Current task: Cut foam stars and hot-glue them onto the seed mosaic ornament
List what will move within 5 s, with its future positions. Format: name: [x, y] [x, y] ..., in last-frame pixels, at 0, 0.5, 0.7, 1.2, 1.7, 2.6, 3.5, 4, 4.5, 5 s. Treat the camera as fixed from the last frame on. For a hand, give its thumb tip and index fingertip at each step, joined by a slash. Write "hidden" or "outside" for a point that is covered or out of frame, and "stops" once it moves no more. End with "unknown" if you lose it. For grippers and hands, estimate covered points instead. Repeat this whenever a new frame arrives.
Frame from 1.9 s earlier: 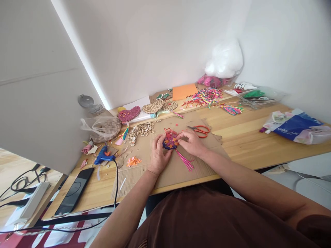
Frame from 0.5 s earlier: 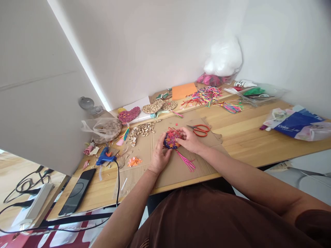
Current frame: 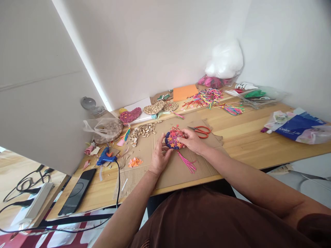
round seed mosaic ornament with foam stars and pink tassel: [174, 139] [175, 138] [178, 140] [179, 141] [179, 139] [179, 133] stops
left hand: [172, 149]/[164, 134] [171, 141]/[171, 139] [174, 137]/[174, 136] [177, 137]/[177, 137] [175, 136]/[176, 137] [178, 136]/[179, 136] [175, 136]/[176, 134] [175, 136]/[176, 137] [174, 138]/[176, 138] [177, 134]/[175, 136]
right hand: [177, 138]/[177, 134] [177, 138]/[177, 136] [176, 138]/[178, 137] [177, 138]/[176, 137] [178, 137]/[177, 136] [181, 134]/[180, 132] stops

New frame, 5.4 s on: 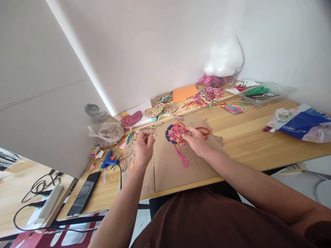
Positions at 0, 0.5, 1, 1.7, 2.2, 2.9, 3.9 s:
round seed mosaic ornament with foam stars and pink tassel: [176, 134] [176, 132] [176, 133] [171, 134] [162, 133] [135, 119] [156, 126]
left hand: [151, 135]/[150, 136] [147, 140]/[147, 138] [158, 140]/[158, 136] [168, 140]/[167, 140] [158, 140]/[158, 140] [133, 127]/[132, 129] [153, 131]/[154, 133]
right hand: [180, 135]/[180, 132] [181, 134]/[183, 131] [181, 134]/[182, 132] [179, 134]/[178, 136] [186, 128]/[187, 133] [188, 126]/[187, 131] [184, 131]/[185, 132]

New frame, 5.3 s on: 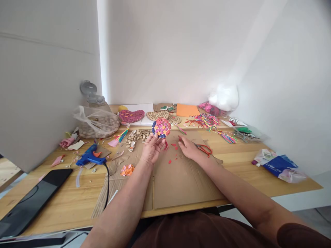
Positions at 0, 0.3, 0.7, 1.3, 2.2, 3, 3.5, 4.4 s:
round seed mosaic ornament with foam stars and pink tassel: [161, 128] [150, 120] [121, 126] [113, 131] [101, 137] [102, 137] [103, 133] [179, 140]
bunch of red-pink foam scraps: [174, 149] [171, 156] [160, 158] [137, 164] [133, 165] stops
left hand: [158, 134]/[155, 136] [144, 129]/[144, 131] [112, 137]/[112, 137] [102, 142]/[101, 143] [90, 148]/[90, 149] [91, 147]/[89, 149] [92, 143]/[91, 145] [176, 145]/[172, 144]
right hand: [179, 143]/[177, 137] [174, 145]/[169, 140] [148, 164]/[151, 151] [136, 169]/[138, 150] [138, 189]/[146, 164] [123, 179]/[128, 158] unknown

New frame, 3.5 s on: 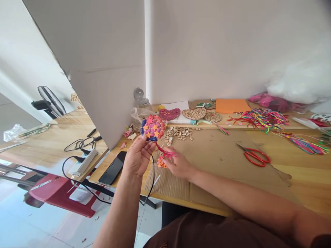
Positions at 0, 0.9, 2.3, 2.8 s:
round seed mosaic ornament with foam stars and pink tassel: [153, 128] [220, 140] [218, 140] [206, 131]
left hand: [146, 136]/[145, 137] [216, 145]/[212, 143] [219, 147]/[217, 145] [206, 138]/[203, 137]

